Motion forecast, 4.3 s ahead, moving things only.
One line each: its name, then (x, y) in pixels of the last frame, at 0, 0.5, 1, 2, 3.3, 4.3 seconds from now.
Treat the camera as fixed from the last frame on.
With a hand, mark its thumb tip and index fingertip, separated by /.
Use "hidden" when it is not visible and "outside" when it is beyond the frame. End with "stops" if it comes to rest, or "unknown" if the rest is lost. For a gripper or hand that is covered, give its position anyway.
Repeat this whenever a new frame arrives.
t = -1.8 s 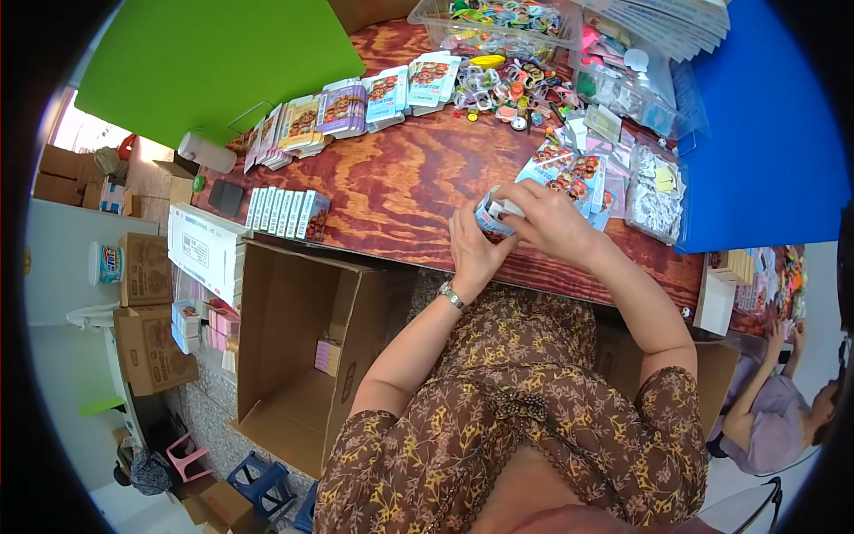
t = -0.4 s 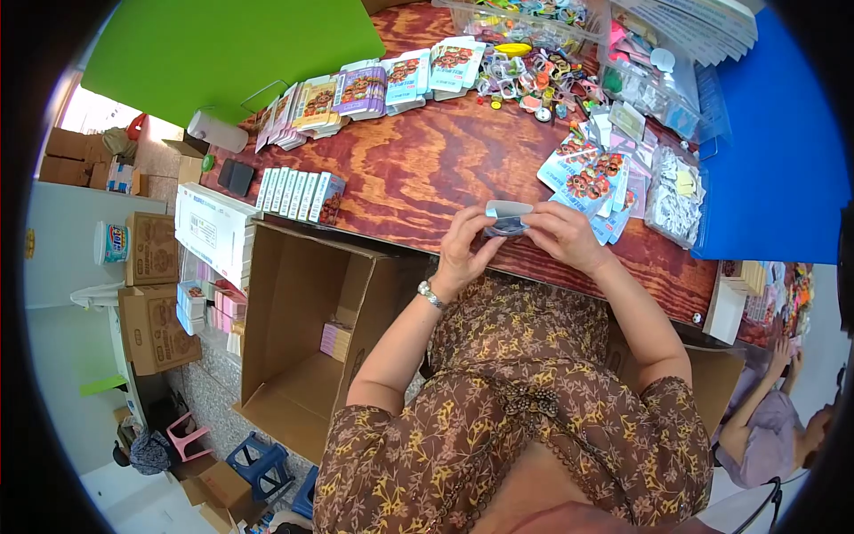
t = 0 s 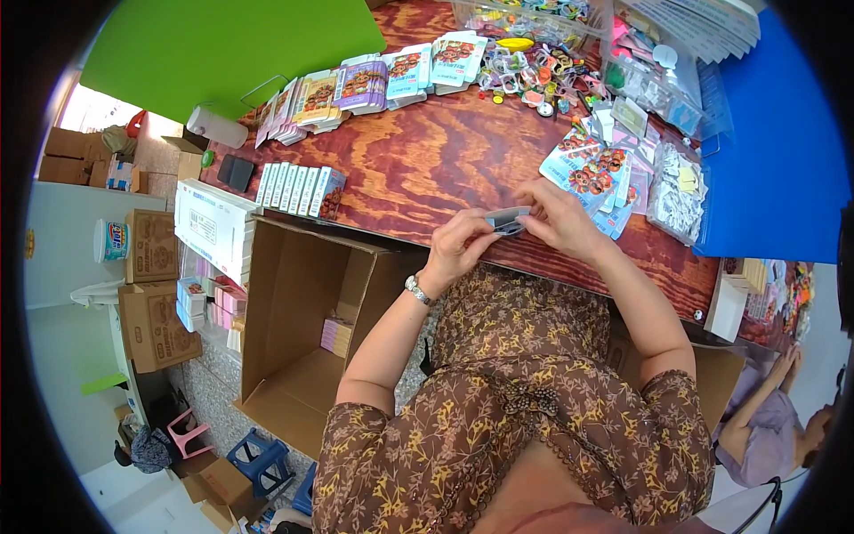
light blue printed carton: (506, 222) (500, 222) (495, 222) (456, 202) (366, 215) (366, 215)
light blue printed carton: (587, 186) (587, 186) (587, 186) (587, 186) (517, 216) (516, 201)
gray-blue card packet: hidden hidden hidden hidden (608, 124) (566, 161)
left hand: (493, 238)/(489, 227) (493, 233)/(485, 222) (492, 231)/(491, 217) (445, 219)/(442, 191) (524, 238)/(498, 193) (525, 220)/(497, 186)
right hand: (525, 222)/(521, 206) (516, 227)/(512, 215) (519, 237)/(506, 226) (500, 222)/(495, 192) (616, 113)/(626, 102) (590, 151)/(590, 133)

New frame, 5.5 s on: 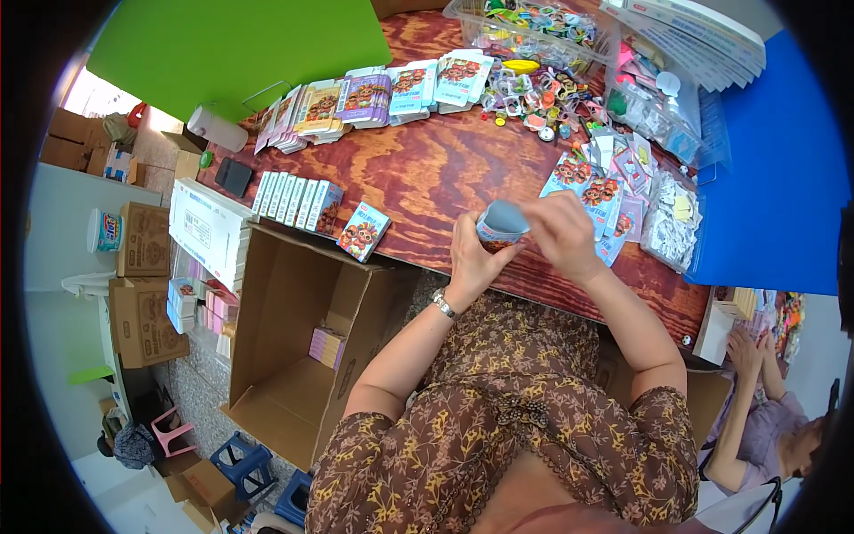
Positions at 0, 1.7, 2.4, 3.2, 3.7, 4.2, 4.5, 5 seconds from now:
light blue printed carton: (499, 228) (480, 217) (482, 232) (506, 231) (521, 240) (524, 252) (518, 248) (512, 241)
gray-blue card packet: (504, 218) (482, 210) hidden hidden hidden hidden hidden hidden
left hand: (516, 245)/(481, 216) (496, 239)/(462, 209) (505, 248)/(478, 207) (521, 259)/(509, 211) (526, 264)/(513, 213) (528, 268)/(521, 218) (526, 268)/(514, 219) (524, 260)/(507, 215)
right hand: (528, 216)/(528, 203) (517, 164)/(523, 162) (501, 234)/(500, 222) (568, 259)/(564, 243) (679, 330)/(680, 322) (676, 326)/(682, 314) (636, 228)/(639, 209) (671, 203)/(671, 194)

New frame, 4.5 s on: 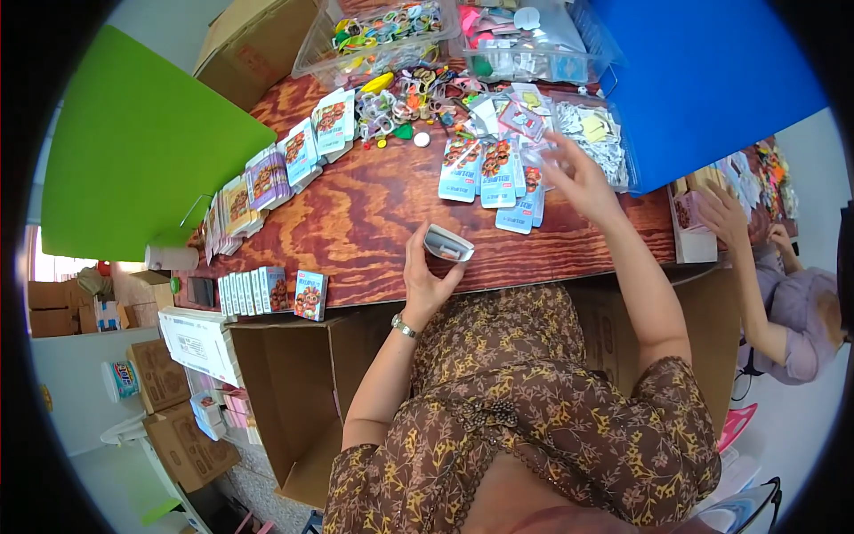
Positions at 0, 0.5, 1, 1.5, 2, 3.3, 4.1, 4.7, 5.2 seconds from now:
light blue printed carton: (447, 246) (441, 240) (440, 239) (441, 238) (441, 237) (428, 253) (426, 253) (419, 262) (421, 267)
pale yellow paper piece: hidden hidden (592, 123) (576, 151) (593, 145) hidden hidden hidden hidden
left hand: (462, 260)/(426, 223) (458, 254)/(421, 222) (461, 255)/(422, 223) (462, 254)/(422, 221) (462, 252)/(425, 219) (461, 257)/(413, 231) (441, 267)/(429, 249) stops
right hand: (547, 172)/(546, 152) (588, 128)/(585, 119) (589, 130)/(597, 118) (568, 161)/(571, 146) (579, 151)/(582, 144) (476, 255)/(470, 244) (466, 254)/(446, 241) (458, 258)/(447, 250) (460, 267)/(444, 259)

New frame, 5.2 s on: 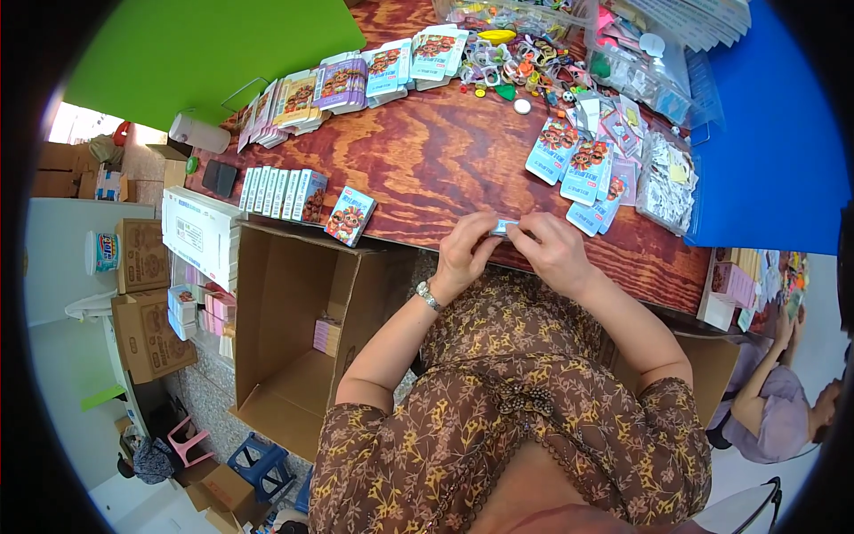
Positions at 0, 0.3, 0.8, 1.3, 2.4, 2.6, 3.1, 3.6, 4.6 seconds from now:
light blue printed carton: (350, 216) (350, 216) (356, 206) (320, 192) (312, 196) stops
light blue printed carton: (504, 228) (504, 228) (505, 214) (352, 203) (328, 199) stops
light blue printed carton: (551, 150) (551, 150) (551, 150) (551, 150) (508, 153) (487, 182) (493, 203) stops
pink card packet: (622, 132) (622, 132) (622, 132) (622, 132) (622, 132) (622, 132) (611, 132) (532, 157) (499, 201)
left hand: (495, 235)/(493, 219) (491, 238)/(497, 224) (380, 215)/(356, 188) (329, 197)/(316, 178) (447, 212)/(414, 158) (500, 219)/(468, 160) (500, 218)/(475, 185) (513, 212)/(483, 185) (518, 215)/(487, 193)
right hand: (524, 242)/(513, 229) (523, 250)/(509, 233) (523, 216)/(515, 192) (368, 192)/(365, 176) (521, 167)/(509, 134) (501, 174)/(489, 160) (604, 131)/(613, 121) (555, 159)/(551, 134) (525, 109)/(521, 98)

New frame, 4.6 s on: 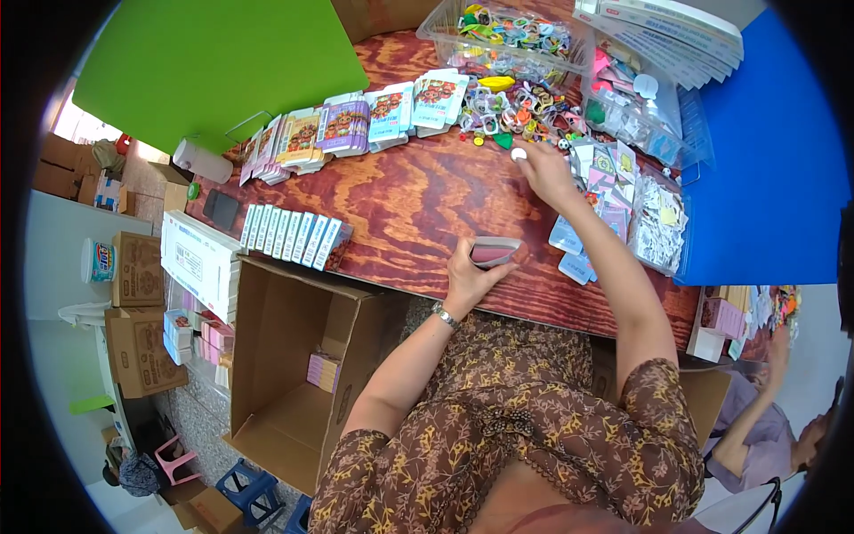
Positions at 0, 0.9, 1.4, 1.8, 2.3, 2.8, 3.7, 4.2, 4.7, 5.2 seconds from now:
yellow charm keychain: hidden (505, 187) (496, 252) (485, 255) (484, 250) (468, 255) (465, 255) (467, 256) (473, 250) (482, 249)
pale yellow paper piece: hidden hidden hidden hidden hidden (663, 213) (663, 213) (663, 213) (663, 216) (500, 248)
right hand: (520, 160)/(516, 148) (520, 175)/(516, 176) (505, 253)/(502, 244) (494, 261)/(494, 254) (498, 260)/(485, 242) (586, 214)/(582, 199) (677, 210)/(679, 208) (641, 236)/(646, 232) (666, 223)/(667, 219) (517, 246)/(513, 236)

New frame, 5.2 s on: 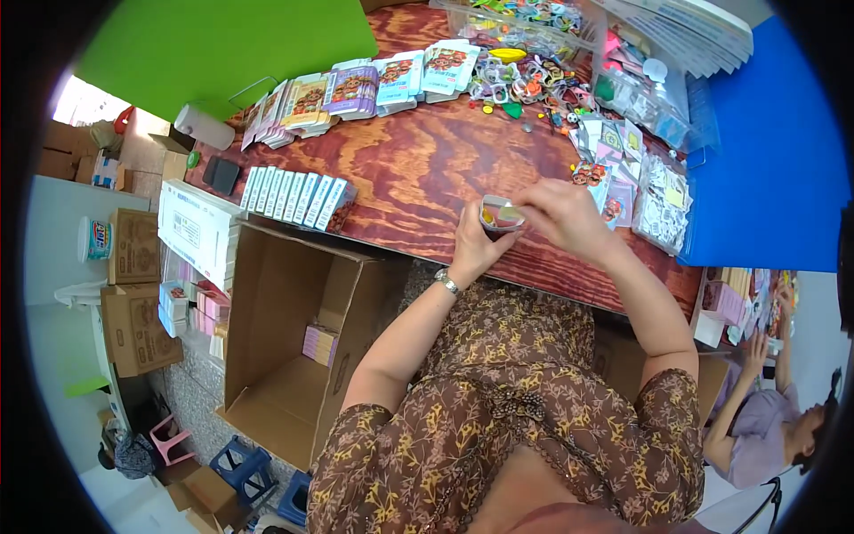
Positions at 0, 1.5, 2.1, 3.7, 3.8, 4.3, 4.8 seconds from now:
light blue printed carton: (500, 216) (501, 222) (496, 222) (363, 220) (365, 212) (369, 206) (381, 204)
left hand: (516, 233)/(489, 204) (485, 233)/(486, 219) (483, 234)/(472, 218) (361, 214)/(361, 189) (351, 206)/(357, 179) (387, 212)/(384, 185) (390, 227)/(407, 206)
right hand: (526, 209)/(523, 199) (519, 224)/(518, 203) (508, 226)/(502, 216) (582, 191)/(577, 165) (578, 209)/(577, 174) (575, 221)/(573, 190) (573, 212)/(573, 184)

